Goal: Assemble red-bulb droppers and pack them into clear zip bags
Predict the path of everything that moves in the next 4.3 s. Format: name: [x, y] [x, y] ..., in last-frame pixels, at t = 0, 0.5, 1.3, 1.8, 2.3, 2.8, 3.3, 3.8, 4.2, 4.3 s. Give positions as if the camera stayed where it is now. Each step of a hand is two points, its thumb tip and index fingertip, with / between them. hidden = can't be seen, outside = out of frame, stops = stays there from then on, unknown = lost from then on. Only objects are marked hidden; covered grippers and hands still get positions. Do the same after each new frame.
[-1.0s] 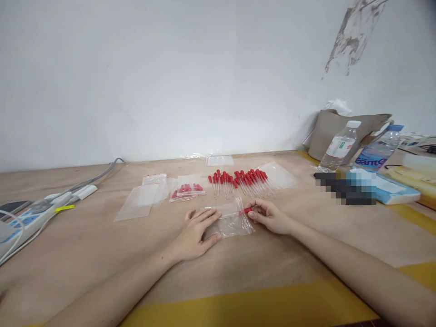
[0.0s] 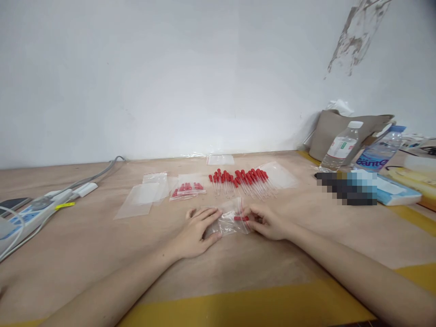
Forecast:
red-bulb dropper: hidden hidden hidden hidden [239, 175] [268, 175] [250, 205] [233, 216] stops
left hand: [221, 234]/[225, 212] [218, 230]/[220, 209] [216, 233]/[223, 220] [216, 232]/[223, 220] [216, 231]/[223, 219] [216, 232]/[223, 217] [216, 231]/[223, 211] [216, 231]/[223, 213] [215, 231]/[219, 219] [215, 231]/[216, 224]
right hand: [246, 222]/[243, 221] [246, 221]/[244, 219] [250, 215]/[255, 221] [255, 220]/[253, 200] [237, 174]/[238, 173] [263, 171]/[267, 170] [255, 202]/[258, 198] [246, 214]/[244, 218] [246, 190]/[247, 189] [241, 188]/[239, 182]

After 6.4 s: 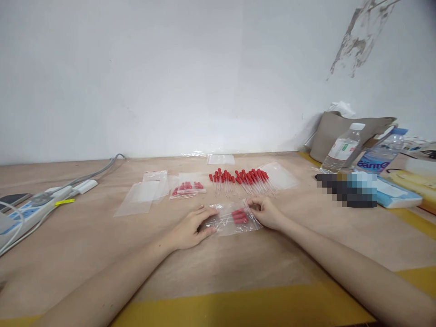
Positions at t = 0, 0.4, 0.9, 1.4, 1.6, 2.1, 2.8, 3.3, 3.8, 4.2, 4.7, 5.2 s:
red-bulb dropper: hidden hidden [238, 169] [261, 194] [256, 196] [247, 206] [232, 214] hidden hidden hidden hidden hidden
red-bulb dropper: hidden hidden hidden hidden hidden hidden hidden [246, 170] [262, 195] [245, 208] [233, 209] [229, 209]
right hand: [245, 209]/[245, 213] [248, 182]/[247, 183] [234, 169]/[238, 169] [267, 179]/[272, 182] [262, 185]/[267, 187] [256, 202]/[259, 200] [250, 187]/[249, 187] [244, 168]/[247, 169] [267, 183]/[272, 187] [249, 209]/[250, 204] [243, 206]/[246, 203] [247, 197]/[247, 204]

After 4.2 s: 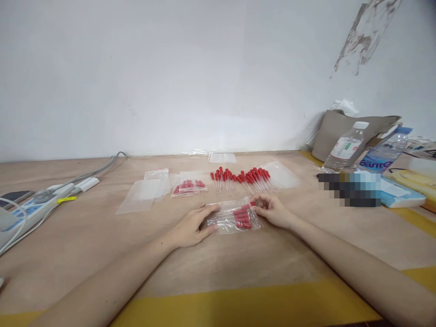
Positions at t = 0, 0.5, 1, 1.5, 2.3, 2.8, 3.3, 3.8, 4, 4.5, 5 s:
clear zip bag: [234, 216] [233, 216] [234, 214] [236, 209] [194, 180] [192, 182] stops
clear zip bag: [139, 196] [139, 196] [139, 196] [139, 196] [139, 196] [139, 196] [137, 190] [159, 178] [213, 201] [234, 214] [230, 213]
red-bulb dropper: [246, 206] [234, 207] [230, 208] hidden hidden hidden hidden hidden hidden hidden hidden
red-bulb dropper: hidden hidden hidden hidden hidden hidden hidden [227, 172] [231, 169] [259, 187] [249, 197]
left hand: [216, 227]/[222, 207] [217, 226]/[223, 208] [217, 227]/[223, 211] [212, 215]/[213, 200] [198, 178]/[195, 167] [184, 178]/[181, 173] [150, 196]/[148, 200] [153, 190]/[155, 179] [193, 218]/[203, 203] [222, 229]/[231, 212] [216, 229]/[222, 206]
right hand: [251, 207]/[251, 203] [245, 204]/[247, 202] [248, 195]/[249, 202] [248, 195]/[247, 196] [241, 214]/[242, 214] [244, 215]/[244, 216] [234, 185]/[232, 188] [225, 172]/[226, 173] [228, 169]/[230, 167] [261, 173]/[264, 171] [256, 192]/[262, 189]

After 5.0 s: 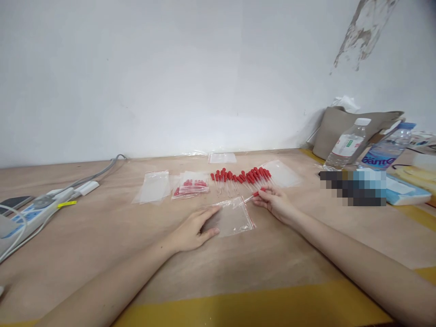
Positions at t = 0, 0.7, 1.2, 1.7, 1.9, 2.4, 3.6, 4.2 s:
red-bulb dropper: [251, 197] [240, 210] [234, 218] [235, 219] [235, 220] [235, 221] [235, 220] hidden
red-bulb dropper: hidden hidden hidden hidden [246, 177] [260, 191] [249, 206] [235, 215]
left hand: [218, 231]/[223, 207] [219, 229]/[225, 208] [219, 231]/[225, 215] [218, 229]/[212, 226] [217, 228]/[213, 227] [217, 229]/[222, 219] [218, 229]/[221, 210] [218, 229]/[223, 211]
right hand: [258, 192]/[263, 189] [250, 213]/[252, 206] [247, 213]/[248, 220] [247, 181]/[248, 177] [246, 182]/[245, 175] [257, 188]/[265, 168] [255, 205]/[257, 202] [248, 212]/[246, 207]

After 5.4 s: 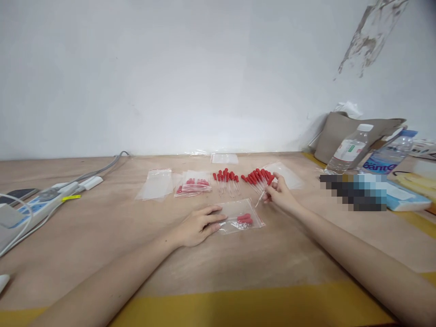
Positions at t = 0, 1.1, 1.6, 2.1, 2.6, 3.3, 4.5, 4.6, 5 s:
red-bulb dropper: [265, 190] [241, 212] [236, 214] [237, 215] [237, 215] hidden hidden hidden hidden
red-bulb dropper: hidden hidden hidden [243, 178] [269, 189] [241, 208] [233, 211] stops
red-bulb dropper: hidden hidden hidden hidden hidden hidden [256, 173] [257, 173] [272, 180]
left hand: [220, 226]/[229, 217] [220, 226]/[226, 208] [219, 225]/[220, 221] [220, 226]/[223, 217] [220, 227]/[226, 213] [221, 227]/[226, 210] [220, 227]/[226, 215] stops
right hand: [263, 187]/[270, 173] [250, 213]/[251, 208] [254, 187]/[252, 188] [243, 176]/[246, 175] [273, 177]/[278, 175] [248, 210]/[250, 206] [254, 174]/[255, 178] [255, 173]/[256, 177] [270, 172]/[274, 170]

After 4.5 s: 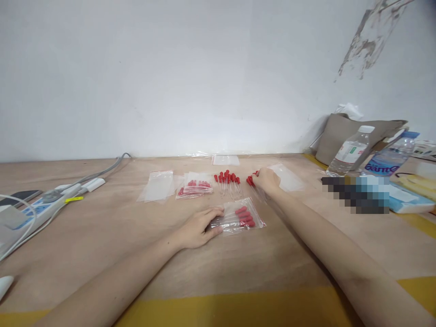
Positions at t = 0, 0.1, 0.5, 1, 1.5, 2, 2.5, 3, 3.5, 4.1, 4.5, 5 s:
clear zip bag: [238, 216] [239, 216] [239, 216] [237, 215] [237, 214] [237, 215] [236, 213] [237, 214] [243, 191] [194, 185] stops
clear zip bag: [159, 185] [159, 185] [159, 185] [159, 185] [159, 185] [159, 185] [159, 185] [159, 185] [159, 185] [160, 183] [168, 172] [237, 217]
red-bulb dropper: [258, 174] [258, 174] [273, 181] [247, 202] [243, 203] [237, 208] hidden hidden hidden hidden hidden hidden
left hand: [222, 229]/[227, 216] [221, 229]/[227, 216] [221, 229]/[227, 216] [222, 228]/[225, 205] [222, 227]/[227, 207] [222, 228]/[227, 209] [222, 227]/[229, 213] [222, 228]/[229, 213] [201, 198]/[203, 188] [161, 192]/[159, 194] [165, 178]/[169, 174] [221, 228]/[228, 214]
right hand: [255, 176]/[256, 179] [256, 174]/[257, 178] [271, 173]/[275, 171] [254, 198]/[258, 196] [246, 205]/[248, 201] [255, 204]/[248, 203] [244, 204]/[244, 203] [247, 205]/[252, 209] [260, 183]/[256, 184] [201, 179]/[204, 181] [258, 174]/[258, 176] [263, 173]/[264, 179]

